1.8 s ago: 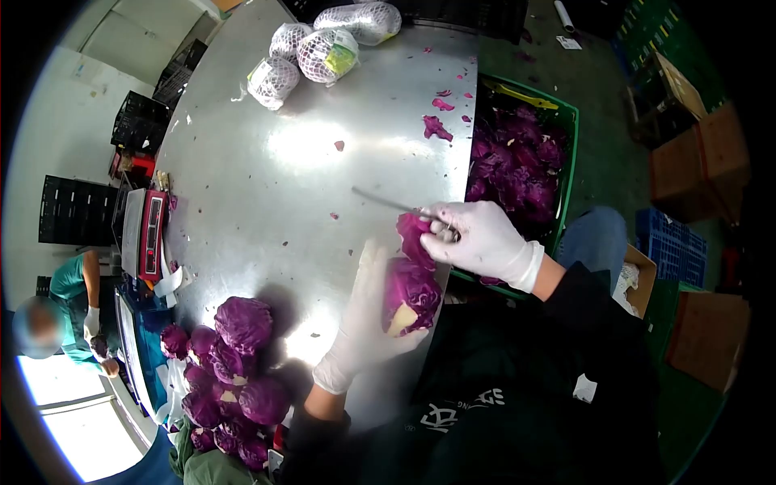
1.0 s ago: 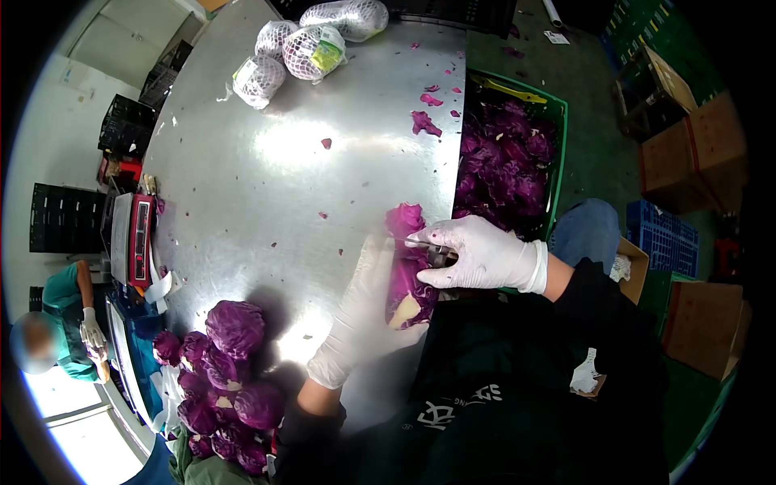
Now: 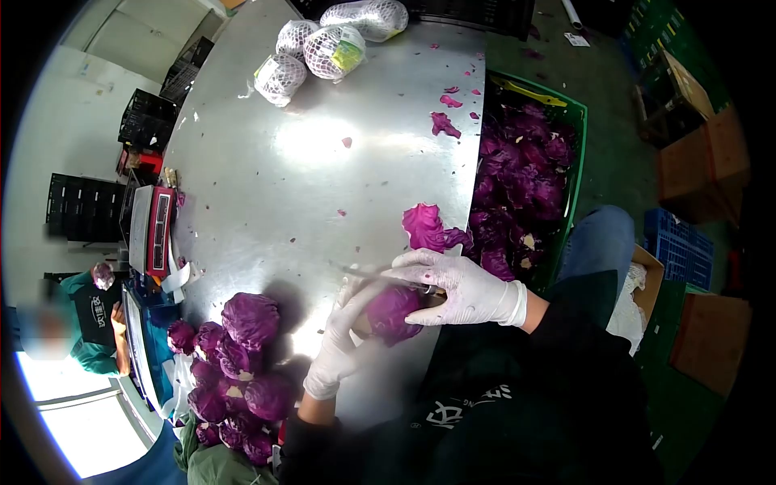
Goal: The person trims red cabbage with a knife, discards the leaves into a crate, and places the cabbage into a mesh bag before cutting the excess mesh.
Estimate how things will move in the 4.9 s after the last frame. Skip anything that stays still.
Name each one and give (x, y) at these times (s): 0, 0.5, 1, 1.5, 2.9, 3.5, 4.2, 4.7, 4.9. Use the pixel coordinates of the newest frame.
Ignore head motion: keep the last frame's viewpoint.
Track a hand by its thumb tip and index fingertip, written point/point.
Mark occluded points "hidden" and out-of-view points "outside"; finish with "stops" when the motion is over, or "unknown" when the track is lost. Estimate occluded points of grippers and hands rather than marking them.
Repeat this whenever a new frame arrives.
curved knife with wooden handle: (394, 280) (408, 299) (438, 270) (453, 266) (404, 298) (419, 298) (424, 276) (414, 315) (409, 307)
red cabbage: (390, 313) (402, 305) (423, 299) (437, 292) (399, 331) (397, 334) (391, 314) (397, 310) (398, 312)
left hand: (384, 341)/(385, 285) (400, 318)/(403, 294) (432, 319)/(418, 278) (436, 316)/(421, 264) (413, 347)/(368, 301) (406, 354)/(373, 300) (389, 328)/(368, 297) (428, 335)/(372, 287) (424, 327)/(384, 284)
right hand: (412, 321)/(384, 275) (433, 325)/(412, 290) (456, 266)/(454, 246) (438, 305)/(448, 260) (428, 333)/(411, 295) (407, 334)/(392, 296) (415, 324)/(416, 277) (425, 331)/(415, 281) (424, 319)/(412, 272)

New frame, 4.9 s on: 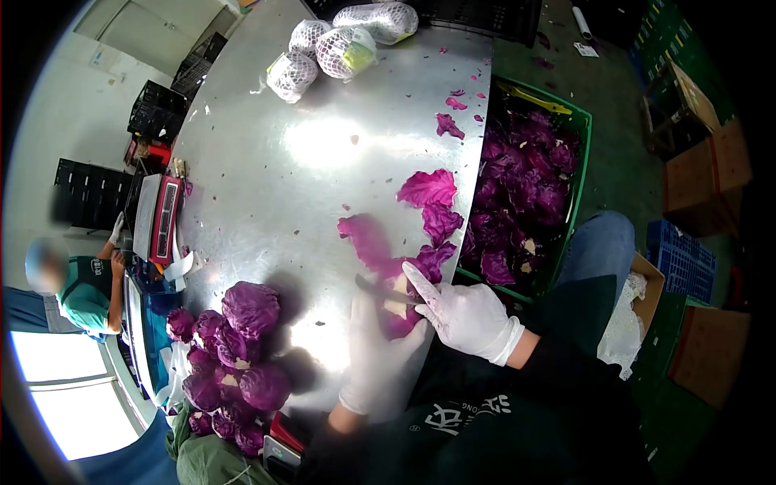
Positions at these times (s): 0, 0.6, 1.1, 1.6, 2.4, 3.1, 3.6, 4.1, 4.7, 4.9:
curved knife with wooden handle: (406, 298) (466, 204) (401, 286) (447, 221) (509, 213) (470, 193) (446, 286) (398, 277) (396, 293) (402, 272)
red cabbage: (395, 303) (410, 307) (405, 306) (415, 301) (389, 305) (403, 312) (396, 307) (380, 320) (383, 325) (387, 325)
large red cabbage leaf: hidden hidden hidden hidden hidden hidden hidden (358, 299) (377, 245) (377, 245)
left hand: (421, 320)/(383, 275) (423, 327)/(383, 284) (426, 323)/(390, 274) (429, 324)/(392, 276) (408, 330)/(354, 280) (400, 342)/(383, 294) (405, 340)/(380, 281) (392, 348)/(366, 304) (396, 351)/(368, 294) (394, 353)/(365, 301)
right hand: (421, 312)/(411, 264) (462, 216)/(460, 189) (413, 300)/(409, 268) (445, 226)/(454, 227) (488, 229)/(488, 226) (463, 212)/(474, 199) (446, 310)/(435, 261) (387, 297)/(385, 272) (405, 303)/(400, 291) (415, 283)/(409, 266)

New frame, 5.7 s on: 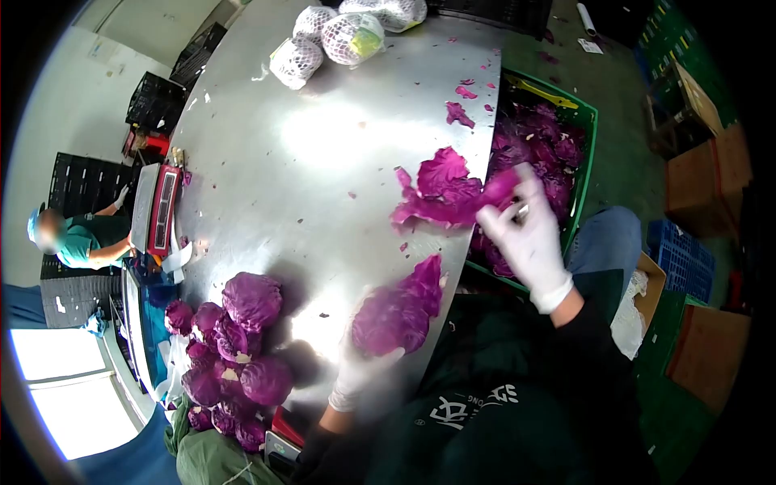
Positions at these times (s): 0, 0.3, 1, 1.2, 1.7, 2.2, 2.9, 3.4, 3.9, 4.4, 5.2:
curved knife with wooden handle: (514, 206) (424, 284) (423, 297) (426, 291) (442, 277) (446, 276) (425, 279) (429, 277) (441, 265) (449, 268) (448, 266)
red cabbage: (390, 323) (398, 317) (409, 317) (409, 323) (404, 310) (399, 304) (406, 306) (410, 305) (413, 304) (414, 307) (406, 312)
large red cabbage leaf: (449, 209) (410, 235) stops
left hand: (403, 350)/(370, 293) (407, 349)/(377, 290) (421, 345)/(399, 284) (417, 359)/(402, 293) (395, 323)/(365, 277) (416, 333)/(367, 278) (422, 327)/(382, 273) (430, 328)/(389, 273) (424, 333)/(390, 274) (423, 339)/(392, 276) (368, 304)/(394, 283)
right hand: (481, 211)/(507, 167) (420, 321)/(417, 278) (424, 337)/(418, 285) (428, 341)/(416, 286) (431, 300)/(422, 274) (426, 299)/(416, 276) (439, 295)/(437, 280) (445, 292)/(444, 279) (448, 282)/(450, 281) (435, 289)/(440, 289) (430, 276)/(431, 268)

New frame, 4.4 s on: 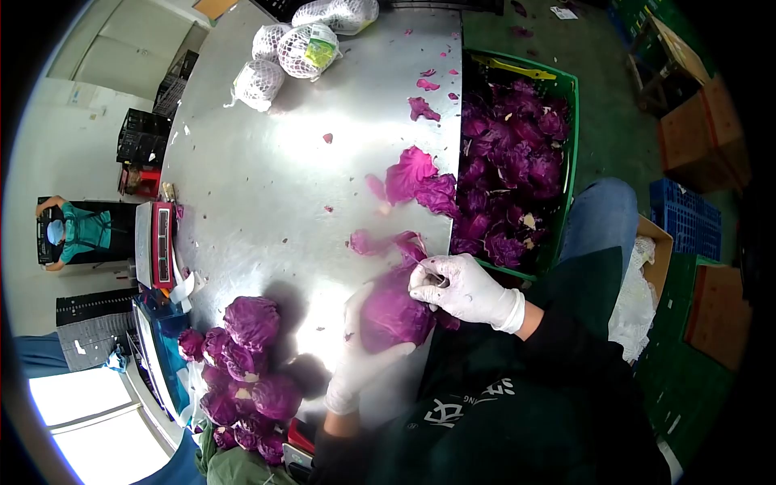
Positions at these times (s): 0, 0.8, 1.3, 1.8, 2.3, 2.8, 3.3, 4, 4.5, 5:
curved knife with wooden handle: (424, 273) (420, 273) (415, 268) (365, 327) (460, 233) (380, 278) (458, 194) (437, 177) (441, 162) (439, 158)
red cabbage: (396, 315) (390, 320) (373, 341) (376, 334) (393, 336) (331, 381) (164, 407) hidden hidden hidden
red cabbage: (308, 50) (308, 50) (308, 50) (308, 50) (308, 50) (308, 50) (308, 50) (308, 50) (307, 53) (307, 75)
white foam mesh sleeve: (308, 50) (308, 50) (308, 50) (308, 50) (308, 50) (308, 50) (308, 50) (308, 50) (307, 53) (307, 75)
left hand: (410, 346)/(371, 287) (349, 317)/(377, 292) (375, 345)/(409, 315) (344, 322)/(369, 288) (432, 350)/(400, 305) (315, 355)/(356, 334) (157, 409)/(154, 408) (165, 376)/(156, 389) (304, 32)/(285, 28) (308, 65)/(289, 60)
right hand: (412, 297)/(418, 295) (402, 286)/(402, 277) (392, 311)/(385, 294) (375, 347)/(353, 302) (424, 234)/(437, 244) (380, 294)/(367, 273) (454, 202)/(449, 179) (413, 153)/(406, 145) (421, 153)/(409, 148) (419, 151)/(405, 145)

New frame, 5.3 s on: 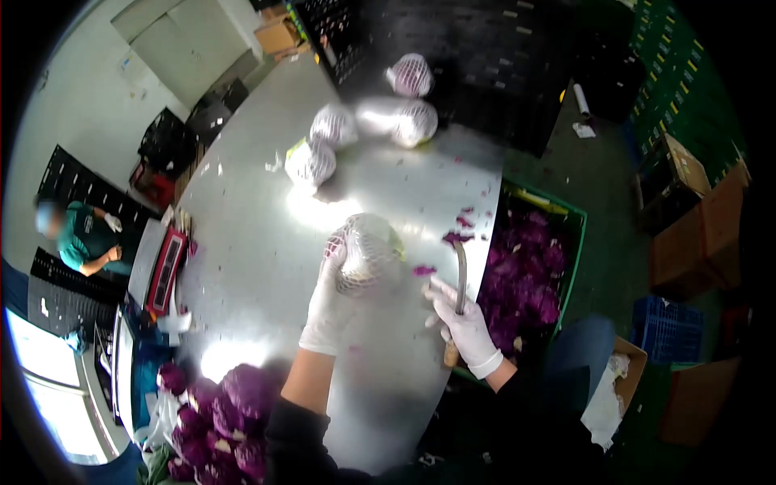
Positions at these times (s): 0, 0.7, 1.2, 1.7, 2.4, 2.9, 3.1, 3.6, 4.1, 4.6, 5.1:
curved knife with wooden handle: (460, 303) (433, 414) (432, 400) (414, 394) (408, 376) (414, 393) (404, 405) (401, 376) (401, 399) (402, 408) (405, 397)
red cabbage: (364, 252) (389, 402) (393, 406) (389, 412) (399, 413) (396, 419) (395, 421) (396, 418) (374, 435) (370, 440) (350, 429)
white foam mesh sleeve: (364, 252) (391, 402) (393, 408) (389, 412) (388, 405) (395, 406) (388, 409) (398, 394) (396, 409) (393, 419) (385, 414)
left hand: (337, 248)/(354, 239) (396, 424)/(357, 385) (408, 426)/(380, 388) (410, 433)/(387, 399) (407, 420)/(391, 389) (377, 416)/(381, 406) (408, 428)/(381, 396) (403, 433)/(366, 394) (365, 449)/(353, 420) (357, 443)/(350, 416) (315, 432)/(319, 414)
right hand: (434, 304)/(433, 284) (426, 430)/(425, 399) (434, 407)/(440, 395) (409, 412)/(408, 386) (420, 379)/(406, 363) (402, 423)/(403, 396) (415, 405)/(411, 394) (401, 380)/(398, 372) (391, 390)/(391, 393) (403, 401)/(400, 396) (410, 391)/(408, 388)

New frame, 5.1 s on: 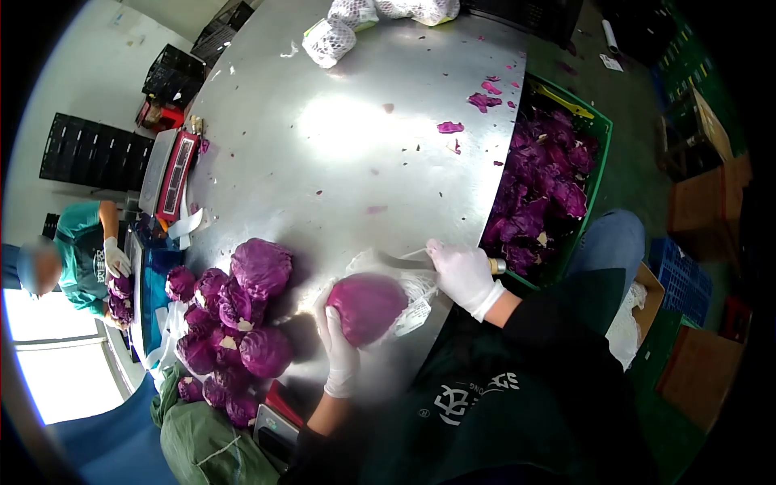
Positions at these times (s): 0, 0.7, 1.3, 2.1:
curved knife with wooden handle: (430, 264) (422, 302) (518, 264) hidden
red cabbage: (367, 308) (377, 270) (379, 252) (380, 227)
white foam mesh sleeve: (406, 291) (421, 258) (453, 270) hidden
left hand: (328, 306)/(333, 286) (364, 276)/(346, 254) (387, 264)/(345, 222) (332, 223)/(395, 204)
right hand: (436, 257)/(434, 254) (421, 305)/(411, 295) (494, 280)/(503, 273) (630, 343)/(636, 337)

